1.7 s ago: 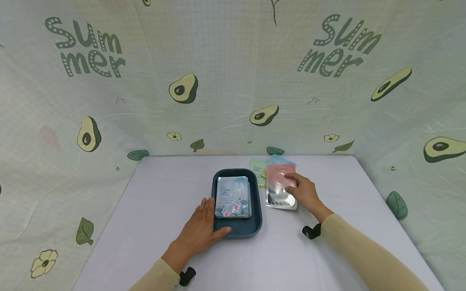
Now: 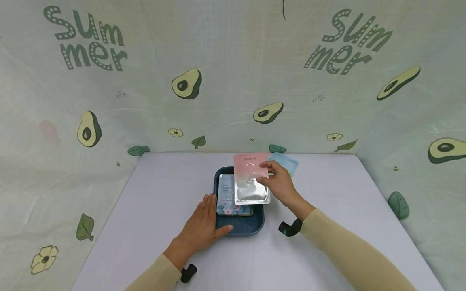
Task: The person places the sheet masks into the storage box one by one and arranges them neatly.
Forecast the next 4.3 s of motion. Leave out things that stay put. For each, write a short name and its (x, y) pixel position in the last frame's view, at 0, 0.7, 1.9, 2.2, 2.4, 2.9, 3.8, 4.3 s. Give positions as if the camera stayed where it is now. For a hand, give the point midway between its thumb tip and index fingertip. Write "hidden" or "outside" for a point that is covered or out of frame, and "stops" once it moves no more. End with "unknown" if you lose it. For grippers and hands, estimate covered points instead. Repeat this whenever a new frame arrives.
pink and silver sheet mask packet: (251, 179) (234, 189) (234, 194) stops
light blue sheet mask packet with yellow flowers: (285, 164) (285, 164) (284, 165) (285, 169) (285, 171) (288, 186) stops
right hand: (260, 173) (241, 183) (273, 171) (275, 182) (276, 189) (285, 198) (291, 186) (293, 183)

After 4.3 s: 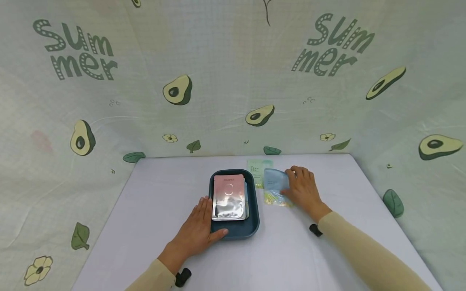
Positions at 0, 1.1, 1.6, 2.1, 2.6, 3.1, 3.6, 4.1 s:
light blue sheet mask packet with yellow flowers: (277, 187) (276, 190) (276, 188) (276, 179) (256, 185) (230, 194) stops
right hand: (287, 184) (285, 182) (287, 179) (288, 170) (266, 176) (239, 182) stops

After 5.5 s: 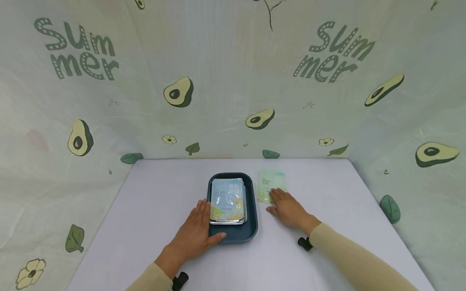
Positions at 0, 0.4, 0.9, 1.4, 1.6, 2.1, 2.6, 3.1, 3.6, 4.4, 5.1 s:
light green sheet mask packet: (272, 186) (276, 195) (276, 194) (276, 193) (277, 193) (276, 193) (275, 194) (275, 187) (273, 182) (229, 196) (226, 197)
right hand: (271, 203) (280, 193) (280, 189) (282, 190) (282, 189) (279, 187) (280, 186) (284, 178) (280, 174) (235, 184) (238, 186)

